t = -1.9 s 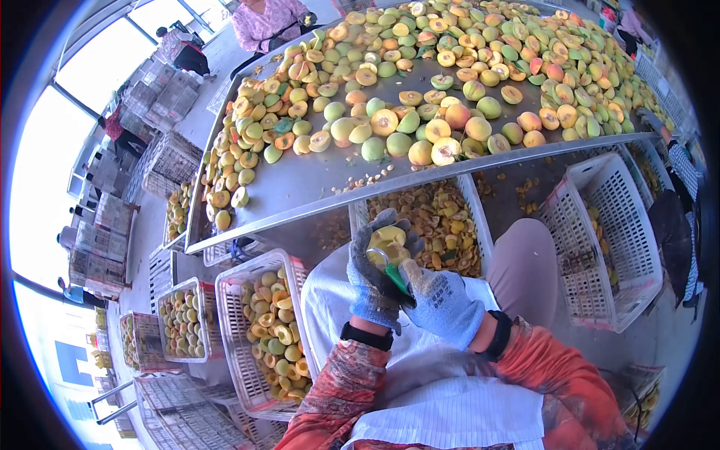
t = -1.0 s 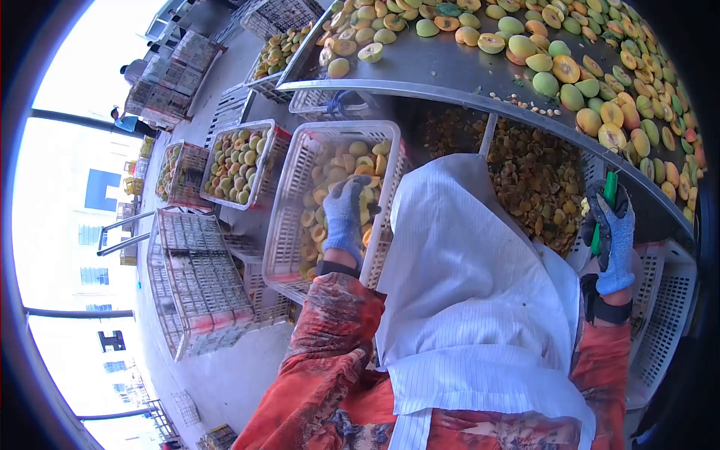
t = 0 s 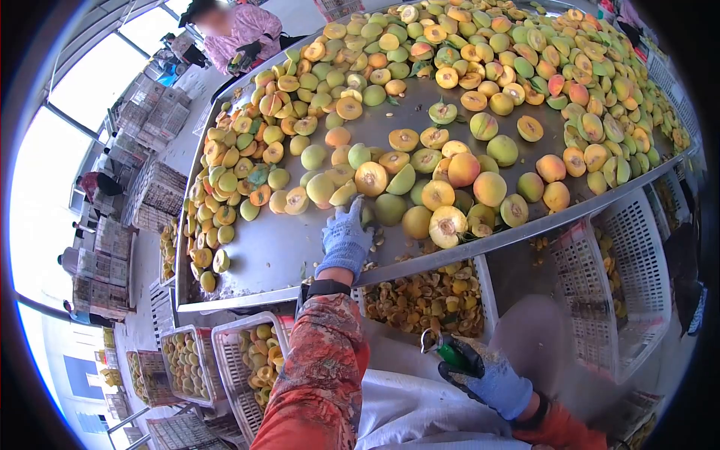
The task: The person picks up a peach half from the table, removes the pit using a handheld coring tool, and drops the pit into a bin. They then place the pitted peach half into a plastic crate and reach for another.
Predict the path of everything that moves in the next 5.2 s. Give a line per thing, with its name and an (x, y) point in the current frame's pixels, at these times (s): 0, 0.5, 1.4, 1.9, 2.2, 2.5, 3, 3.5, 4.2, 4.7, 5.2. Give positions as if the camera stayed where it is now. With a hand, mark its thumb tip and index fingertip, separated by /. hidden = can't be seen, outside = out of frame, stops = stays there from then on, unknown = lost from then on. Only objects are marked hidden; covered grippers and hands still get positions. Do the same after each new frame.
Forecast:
green-handled coring tool: (447, 352) (405, 372) (389, 429) (384, 424) (383, 405) (379, 424) (370, 431) (369, 435) (372, 433) (390, 387) (382, 345)
green-skinned peach half: (362, 214) (339, 324) (356, 433) (356, 419) (359, 402) (351, 409) hidden hidden hidden (365, 335) (361, 333)
left hand: (370, 229)/(356, 201) (348, 332)/(340, 294) (340, 428)/(374, 413) (337, 408)/(364, 394) (329, 393)/(345, 371) (319, 406)/(334, 383) (334, 379)/(340, 363) (339, 393)/(339, 370) (355, 366)/(367, 355) (339, 311)/(369, 305) (346, 322)/(357, 302)
right hand: (441, 374)/(450, 342) (408, 393)/(418, 360) (396, 443)/(402, 419) (389, 446)/(393, 416) (398, 423)/(399, 397) (371, 446)/(382, 416) outside/(358, 428) outside/(364, 428) outside/(365, 429) (394, 414)/(382, 391) (401, 359)/(396, 337)

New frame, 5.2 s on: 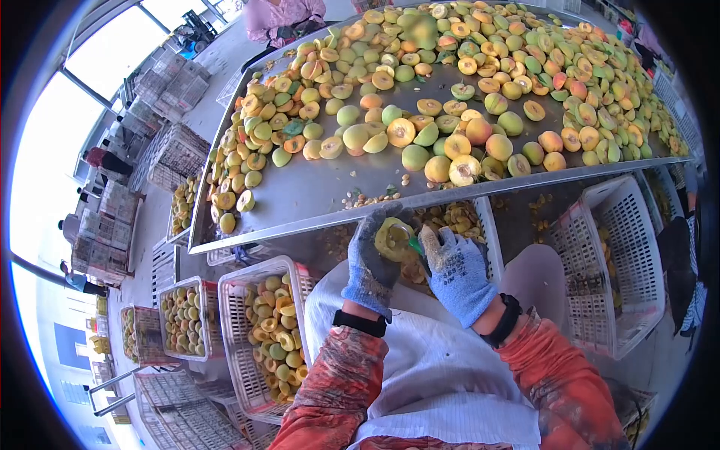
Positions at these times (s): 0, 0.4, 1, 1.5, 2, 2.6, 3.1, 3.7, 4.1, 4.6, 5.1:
green-handled coring tool: (414, 244) (408, 274) (468, 261) (461, 241) (430, 279) (422, 284) (417, 307) (412, 297) (408, 322) (418, 294) (397, 330)
green-skinned peach half: (393, 240) (329, 275) hidden hidden hidden hidden hidden hidden hidden hidden hidden
green-skinned peach half: (414, 157) (414, 157) (414, 157) (397, 188) (388, 286) (383, 269) (388, 295) (387, 290) (374, 312) (378, 295) (381, 277)
left hand: (383, 221)/(393, 209) (316, 260)/(323, 253) (413, 169)/(414, 144) (386, 176)/(397, 162) (374, 274)/(382, 249) (359, 246)/(376, 231) (394, 285)/(392, 257) (364, 267)/(388, 251) (371, 304)/(379, 273) (372, 259)/(376, 245) (367, 266)/(365, 247)
right hand: (430, 261)/(427, 235) (402, 293)/(412, 269) (465, 275)/(470, 255) (462, 262)/(468, 232) (414, 303)/(428, 271) (419, 308)/(437, 282) (409, 333)/(424, 298) (424, 319)/(431, 283) (410, 349)/(421, 317) (427, 315)/(429, 280) (386, 372)/(393, 337)

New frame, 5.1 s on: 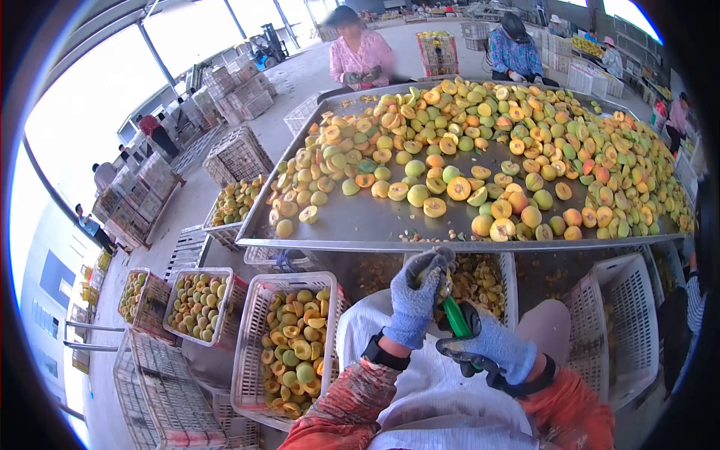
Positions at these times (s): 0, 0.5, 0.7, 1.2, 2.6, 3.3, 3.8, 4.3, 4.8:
green-handled coring tool: (453, 315) (461, 308) (465, 300) (478, 289) (451, 298) (499, 294) (518, 290) (476, 299) (477, 315)
green-skinned peach half: (446, 279) (450, 286) (455, 282) (464, 270) (450, 275) hidden hidden hidden hidden
yellow-orange peach half: (483, 225) (483, 225) (483, 225) (483, 225) (483, 225) (483, 225) (470, 216) (464, 284) (471, 289)
left hand: (440, 267)/(439, 255) (445, 268)/(449, 262) (456, 258)/(463, 258) (459, 246)/(464, 248) (441, 254)/(452, 252) (446, 234)/(448, 215) (473, 218)/(469, 207) (460, 261)/(471, 263) (461, 272)/(464, 264)
right hand: (442, 345)/(446, 325) (456, 334)/(453, 325) (459, 317)/(461, 308) (475, 301)/(467, 299) (458, 310)/(461, 287) (493, 303)/(500, 296) (513, 298)/(518, 284) (473, 315)/(486, 291) (476, 319)/(465, 329)

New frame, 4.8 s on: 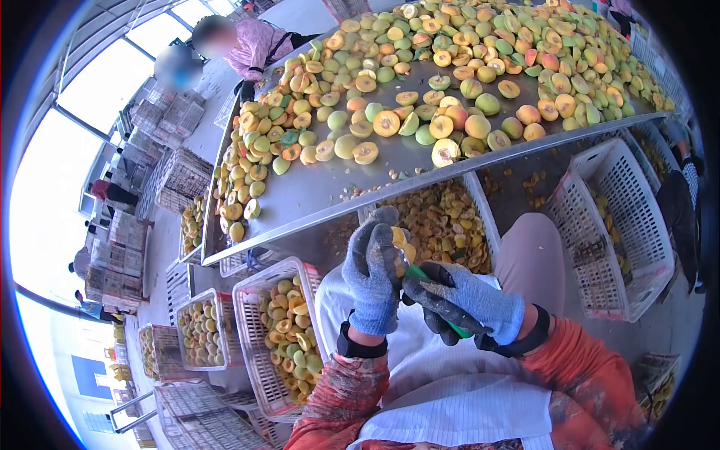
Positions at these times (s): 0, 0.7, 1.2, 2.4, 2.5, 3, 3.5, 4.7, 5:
green-handled coring tool: (416, 276) (437, 242) (502, 214) (441, 225) (434, 239) (406, 270) (405, 270) (397, 297) (404, 283)
pale yellow peach half: (446, 153) (446, 153) (446, 152) (351, 238) (358, 248) (378, 264) (381, 263) (382, 273) (393, 264)
left hand: (377, 231)/(386, 217) (289, 309)/(281, 305) (445, 161)/(436, 142) (350, 235)/(361, 222) (350, 237)/(368, 225) (376, 252)/(377, 232) (364, 247)/(371, 234) (360, 255)/(374, 246) (377, 238)/(392, 237)
right hand: (413, 284)/(410, 295) (435, 256)/(447, 243) (496, 224)/(499, 216) (434, 242)/(438, 209) (429, 254)/(436, 220) (406, 293)/(418, 264) (408, 287)/(412, 255) (398, 330)/(402, 315) (403, 314)/(402, 302)

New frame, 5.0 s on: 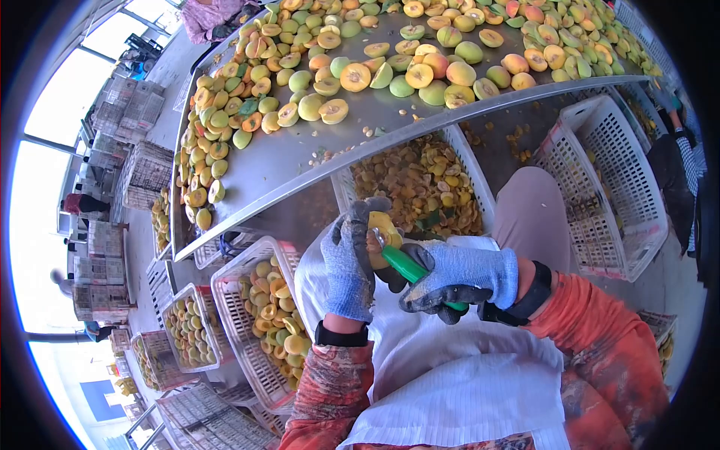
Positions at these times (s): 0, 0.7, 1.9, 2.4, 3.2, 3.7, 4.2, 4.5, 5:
green-handled coring tool: (401, 262) (422, 207) (392, 216) (444, 184) (386, 210) (378, 274) (388, 256) (394, 278) (404, 252)
pale yellow peach half: (382, 238) (389, 182) (270, 283) hidden hidden hidden hidden hidden hidden
yellow-green peach half: (312, 107) (312, 107) (312, 107) (312, 107) (363, 198) (358, 253) (362, 237) (368, 242) (374, 222)
left hand: (359, 208)/(376, 204) (362, 157)/(386, 155) (257, 275)/(258, 264) (307, 112)/(305, 122) (320, 167)/(351, 160) (333, 245)/(335, 219) (341, 226)/(344, 210) (339, 221)/(349, 208) (356, 188)/(371, 180)
right hand: (404, 303)/(399, 285) (426, 229)/(405, 228) (388, 239)/(397, 212) (441, 201)/(445, 174) (390, 232)/(405, 211) (379, 294)/(388, 285) (406, 284)/(399, 236) (395, 322)/(394, 286) (414, 286)/(389, 275)

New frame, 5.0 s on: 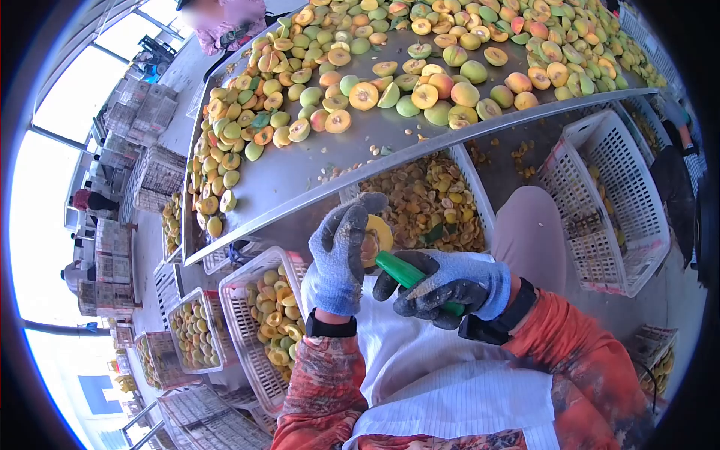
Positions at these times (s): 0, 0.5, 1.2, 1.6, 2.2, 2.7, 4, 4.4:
green-handled coring tool: (399, 269) (415, 219) (396, 245) (384, 253) (400, 240) (456, 126) (484, 88) (496, 119)
yellow-green peach half: (376, 240) (386, 206) (371, 233) (371, 231) (286, 275) hidden hidden hidden
orange peach half with pit: (363, 96) (363, 96) (363, 96) (363, 96) (363, 96) (363, 96) (376, 133) (393, 140)
left hand: (359, 210)/(374, 202) (363, 195)/(374, 178) (342, 217)/(371, 200) (339, 218)/(355, 198) (261, 267)/(273, 253) (232, 268)/(222, 259) (370, 135)/(354, 109) (396, 148)/(380, 123)
right hand: (407, 299)/(386, 289) (412, 229)/(411, 225) (407, 268)/(407, 230) (390, 279)/(392, 243) (395, 258)/(399, 231) (455, 144)/(457, 119) (485, 97)/(484, 76) (523, 138)/(512, 114)

